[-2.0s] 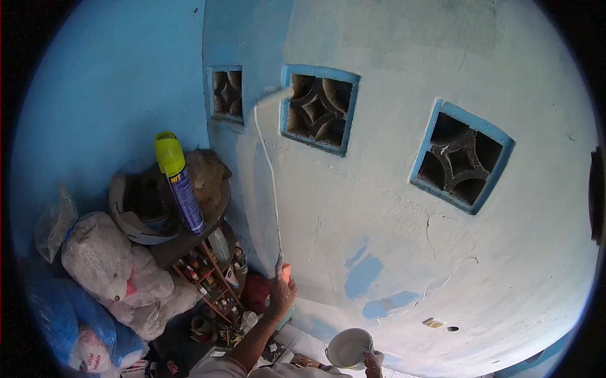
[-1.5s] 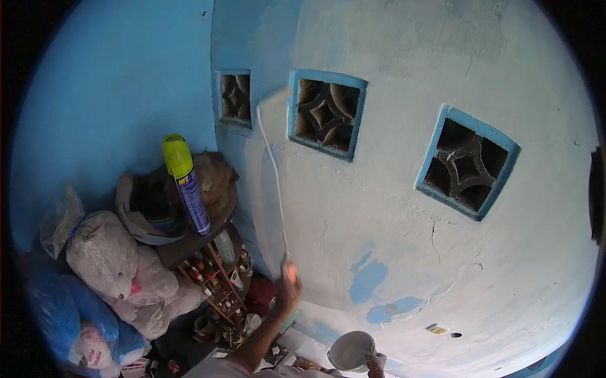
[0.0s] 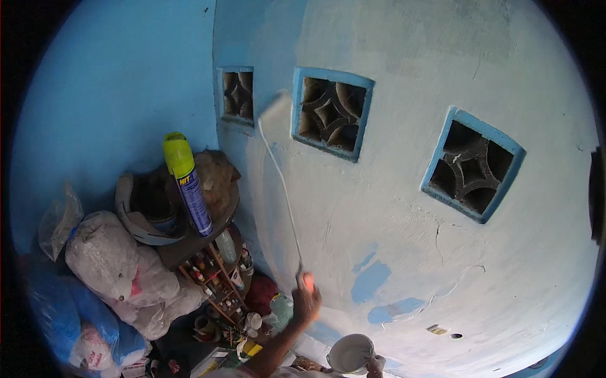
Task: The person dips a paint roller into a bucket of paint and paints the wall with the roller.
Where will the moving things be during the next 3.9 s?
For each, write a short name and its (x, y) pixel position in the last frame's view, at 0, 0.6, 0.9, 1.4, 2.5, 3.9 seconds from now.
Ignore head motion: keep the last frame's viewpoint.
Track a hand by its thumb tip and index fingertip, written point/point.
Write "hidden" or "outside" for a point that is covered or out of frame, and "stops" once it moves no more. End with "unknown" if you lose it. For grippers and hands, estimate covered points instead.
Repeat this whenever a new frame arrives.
long paint roller with orange handle: (288, 200) (297, 219) (280, 185) (278, 172) (237, 97) (291, 372)
small white paint bucket: (351, 353) (348, 355) (348, 354) (348, 349) (348, 347) (356, 341)
left hand: (314, 284)/(304, 270) (324, 299)/(311, 284) (313, 267)/(300, 250) (306, 259)/(293, 239) (265, 166)/(247, 142) outside

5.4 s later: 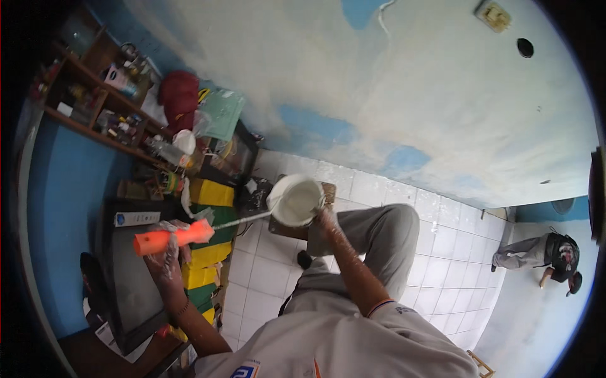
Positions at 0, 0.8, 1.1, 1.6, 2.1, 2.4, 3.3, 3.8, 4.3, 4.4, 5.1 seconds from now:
long paint roller with orange handle: (223, 226) (327, 210) (335, 208) (338, 225) (339, 253) (330, 258) (330, 257) (330, 254) (328, 241) (332, 242) (333, 245)
small white paint bucket: (296, 200) (313, 203) (324, 195) (303, 204) (312, 205) (307, 196) (322, 194) (311, 191) (295, 194) (297, 197) (290, 202)
left hand: (176, 245)/(167, 230) (328, 237)/(323, 226) (346, 228)/(347, 209) (300, 222)/(289, 209) (305, 222)/(299, 215) (305, 214)/(297, 208) (321, 214)/(311, 210) (311, 211)/(303, 205) (292, 214)/(291, 211) (290, 217)/(289, 213) (292, 223)/(286, 221)
right hand: (310, 210)/(310, 206) (320, 212)/(319, 210) (347, 197)/(342, 200) (371, 244)/(364, 236) (356, 302)/(367, 298) (342, 304)/(346, 308) (333, 312)/(337, 310) (338, 312)/(344, 310) (340, 307)/(351, 310) (343, 305)/(353, 308) (355, 302)/(362, 301)

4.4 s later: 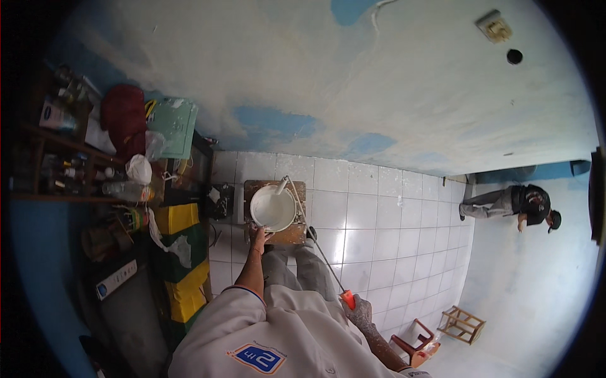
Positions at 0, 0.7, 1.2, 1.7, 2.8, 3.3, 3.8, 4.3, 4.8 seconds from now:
long paint roller with orange handle: (315, 244) (315, 244) (314, 254) (311, 249) (317, 241) (316, 241) (316, 258) (318, 255) (334, 241)
left hand: (265, 225)/(262, 220) (267, 230)/(260, 228) (262, 229)/(256, 227) (264, 228)/(259, 225) (261, 224)/(252, 218) (255, 223)/(245, 215) (253, 288)/(247, 283) (246, 270)/(246, 266) (273, 229)/(267, 229)
right hand: (343, 302)/(353, 302) (351, 294)/(357, 291) (346, 303)/(351, 302) (331, 300)/(335, 299) (338, 294)/(342, 292) (339, 295)/(344, 292) (338, 313)/(342, 313) (348, 307)/(351, 307) (378, 279)/(380, 279)

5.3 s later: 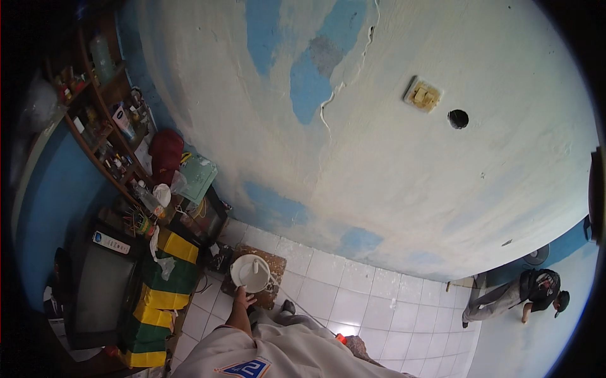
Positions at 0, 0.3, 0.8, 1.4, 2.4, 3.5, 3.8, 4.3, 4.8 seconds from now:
long paint roller with orange handle: (294, 301) (297, 302) (299, 215) (334, 96) (304, 181) (307, 197) (328, 104) (303, 183) (314, 162)
left hand: (243, 285)/(245, 285) (242, 284)/(245, 285) (233, 283)/(233, 286) (209, 280)/(211, 282) (211, 291)/(213, 294) unknown
right hand: (342, 339)/(345, 339) (338, 339)/(340, 337) (311, 299)/(316, 296) (312, 177)/(309, 194) (273, 242)/(276, 241) (275, 257)/(278, 256) (285, 179)/(294, 178) (263, 241)/(265, 241) (279, 234)/(286, 232)

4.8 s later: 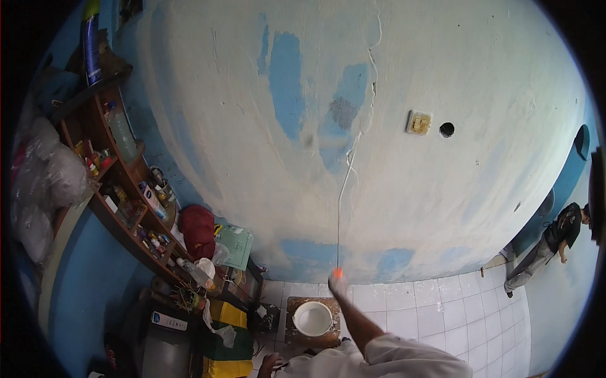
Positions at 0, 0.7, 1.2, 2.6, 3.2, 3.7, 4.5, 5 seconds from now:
long paint roller with orange handle: (340, 206) (324, 195) (318, 218) (302, 230) (308, 192) (275, 117) (262, 119) (292, 167)
left hand: (276, 354)/(278, 356) (275, 355)/(277, 357) (269, 357)/(271, 360) (281, 331)/(278, 326) (306, 267)/(301, 269) (303, 193)/(302, 207) (291, 193)/(290, 205) (305, 245)/(304, 248)
right hand: (329, 276)/(334, 272) (327, 264)/(331, 261) (319, 289)/(325, 286) (296, 294)/(298, 300) (316, 252)/(319, 253) (392, 306)/(391, 307) (407, 319)/(403, 323) (403, 320)/(400, 324)

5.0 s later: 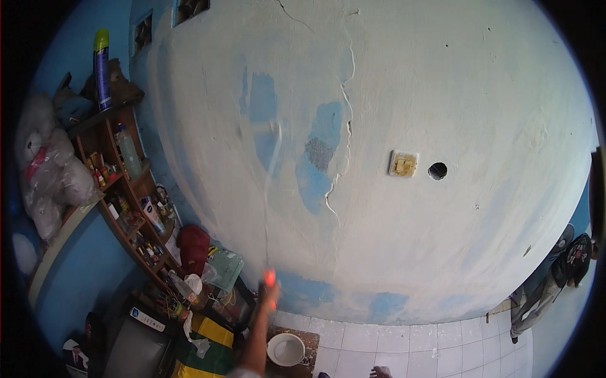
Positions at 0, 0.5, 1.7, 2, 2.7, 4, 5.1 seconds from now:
long paint roller with orange handle: (266, 203) (283, 247) (282, 184) (292, 191) (302, 131) (308, 238) (296, 166)
left hand: (272, 281)/(271, 283) (298, 310)/(297, 313) (269, 265)/(266, 266) (293, 268)/(288, 271) (306, 222)/(302, 232) (315, 309)/(310, 302) (293, 245)/(289, 249)
right hand: (373, 366)/(371, 369) outside/(372, 377) (360, 368)/(357, 370) (364, 370)/(360, 373) unknown

